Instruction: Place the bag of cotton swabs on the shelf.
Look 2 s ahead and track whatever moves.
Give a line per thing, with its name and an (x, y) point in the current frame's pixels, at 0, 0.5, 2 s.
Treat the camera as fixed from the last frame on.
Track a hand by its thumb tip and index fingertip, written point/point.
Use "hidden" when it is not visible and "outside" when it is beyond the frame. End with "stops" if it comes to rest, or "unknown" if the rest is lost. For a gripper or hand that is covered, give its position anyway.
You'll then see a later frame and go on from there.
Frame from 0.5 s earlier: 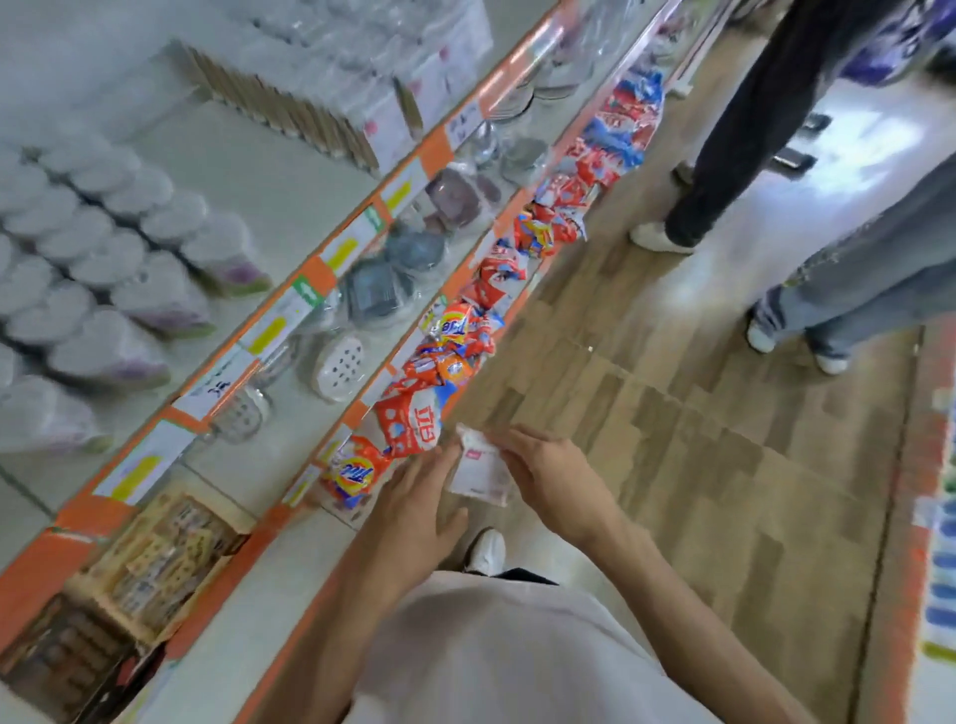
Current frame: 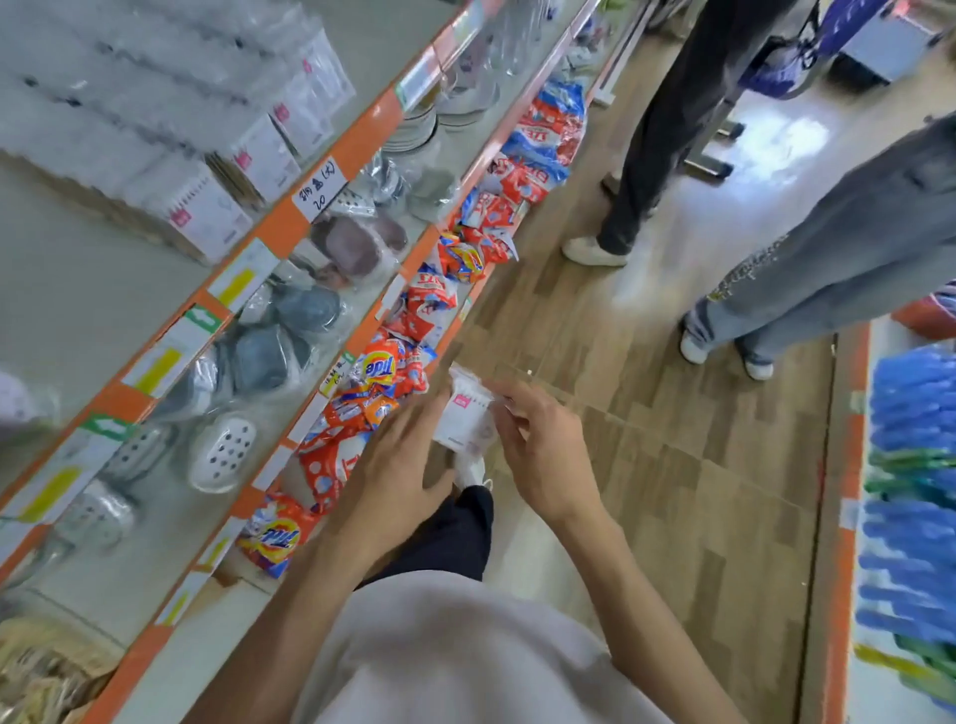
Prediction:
small bag of cotton swabs: (466, 415) (477, 223) outside
left hand: (450, 465)/(441, 385) (468, 267)/(450, 209) outside
right hand: (503, 407)/(482, 385) (493, 196)/(485, 188) outside

